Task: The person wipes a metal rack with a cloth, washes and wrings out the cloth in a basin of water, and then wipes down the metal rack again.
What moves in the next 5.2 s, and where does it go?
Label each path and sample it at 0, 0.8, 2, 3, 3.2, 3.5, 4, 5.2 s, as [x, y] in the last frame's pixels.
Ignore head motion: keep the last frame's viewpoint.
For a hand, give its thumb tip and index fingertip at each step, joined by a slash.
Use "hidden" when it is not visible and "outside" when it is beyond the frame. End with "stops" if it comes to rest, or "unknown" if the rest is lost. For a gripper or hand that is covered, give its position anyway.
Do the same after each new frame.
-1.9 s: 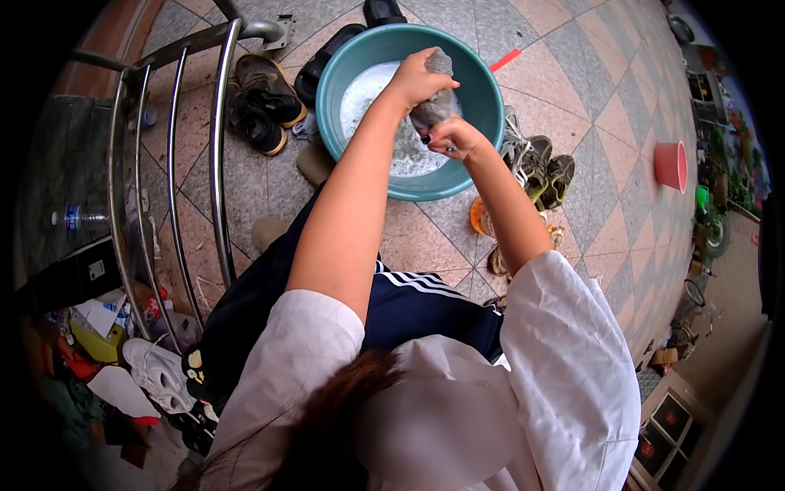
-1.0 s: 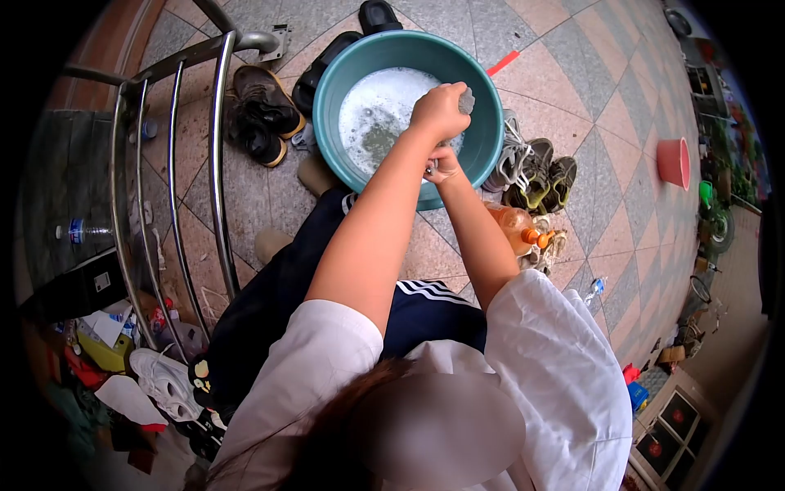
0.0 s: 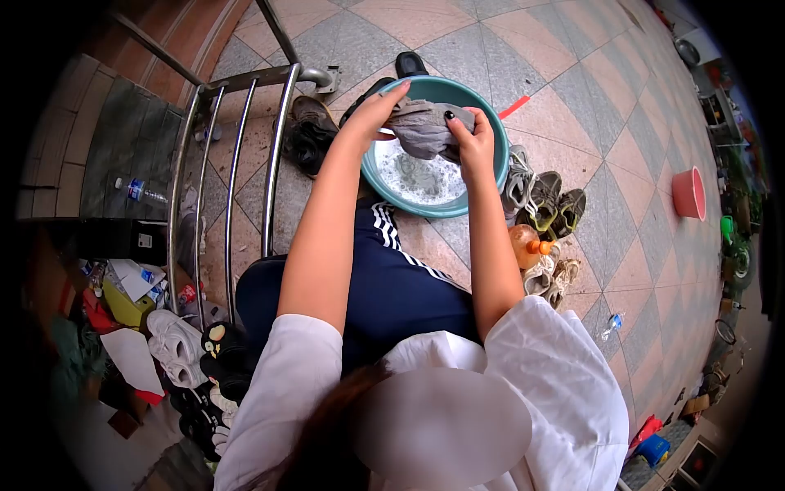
gray cloth: [428, 129] [201, 188] [222, 286] [232, 180] [235, 159] [231, 165] [238, 133] [253, 121]
left hand: [410, 84]/[408, 99] [177, 215]/[164, 209] [230, 285]/[212, 282] [240, 182]/[227, 184] [244, 164]/[229, 165] [239, 192]/[213, 176] [237, 218]/[236, 225] [237, 221]/[232, 219]
right hand: [450, 119]/[457, 113] [233, 150]/[241, 141] [217, 274]/[213, 264] [232, 206]/[236, 196] [238, 183]/[244, 177] [218, 175]/[242, 172] [231, 136]/[251, 134] [271, 130]/[251, 119]

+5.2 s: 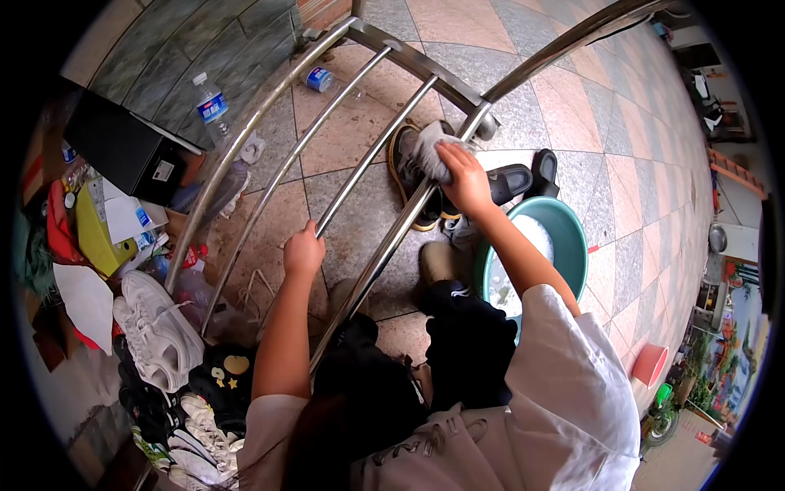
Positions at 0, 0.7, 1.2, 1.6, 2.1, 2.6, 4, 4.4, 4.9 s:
gray cloth: [435, 150] [464, 115] [421, 189] [460, 79] [401, 96] [336, 200] [359, 28] [355, 52] [318, 96]
right hand: [447, 178]/[438, 148] [473, 128]/[465, 111] [431, 214]/[421, 194] [464, 93]/[474, 71] [405, 111]/[399, 92] [350, 212]/[332, 193] [369, 36]/[370, 26] [370, 55]/[354, 47] [327, 102]/[321, 88]

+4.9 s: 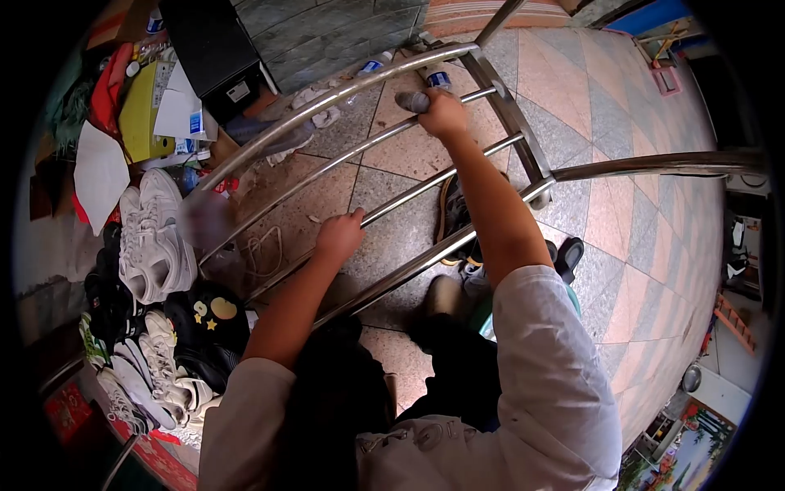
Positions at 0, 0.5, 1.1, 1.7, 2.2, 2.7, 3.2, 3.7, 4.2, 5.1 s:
gray cloth: [418, 102] [255, 204] [376, 124] [309, 173] [215, 242] [315, 170] [257, 213] [241, 224] [337, 156] [433, 124]
left hand: [359, 229]/[355, 221] [277, 284]/[276, 276] [276, 282]/[268, 271] [273, 270]/[261, 256] [279, 289]/[261, 278] [277, 290]/[260, 276] [281, 292]/[264, 278] stops
right hand: [424, 112]/[424, 95] [261, 218]/[253, 201] [386, 142]/[379, 111] [316, 189]/[289, 162] [211, 263]/[193, 248] [322, 187]/[302, 160] [261, 227]/[243, 205] [236, 239]/[218, 230] [344, 172]/[327, 148] [448, 120]/[442, 108]

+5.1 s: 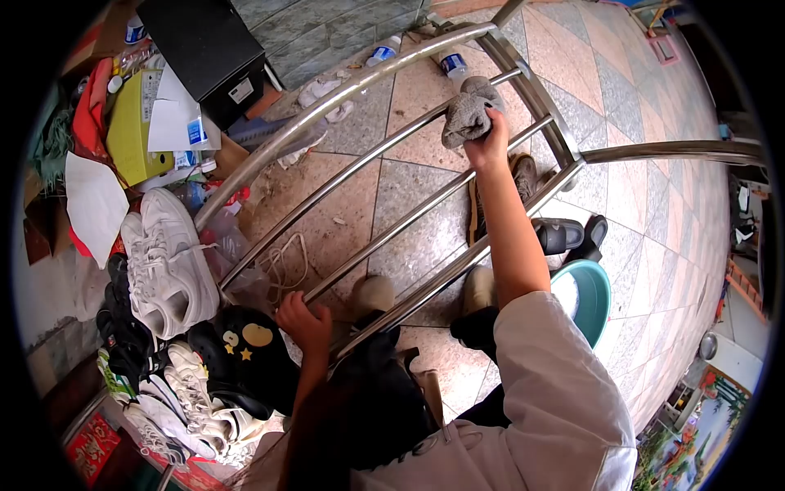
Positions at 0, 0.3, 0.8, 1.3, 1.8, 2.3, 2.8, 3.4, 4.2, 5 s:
gray cloth: [470, 112] [439, 160] [347, 204] [390, 147] [492, 86] [454, 108] [288, 228] [271, 255] [473, 95] [476, 85]
left hand: [317, 304]/[300, 292] [318, 304]/[301, 292] [276, 190]/[251, 172] [305, 216]/[288, 179] [302, 216]/[286, 182] [283, 208]/[271, 181] [114, 308]/[119, 267] [233, 250]/[218, 237] [267, 219]/[262, 221] [266, 219]/[262, 218]
right hand: [487, 107]/[477, 94] [480, 168]/[456, 145] [355, 184]/[348, 182] [404, 121]/[397, 121] [509, 62]/[507, 70] [476, 85]/[466, 85] [296, 206]/[292, 207] [274, 226]/[275, 224] [486, 68]/[483, 75] [484, 73]/[509, 79]

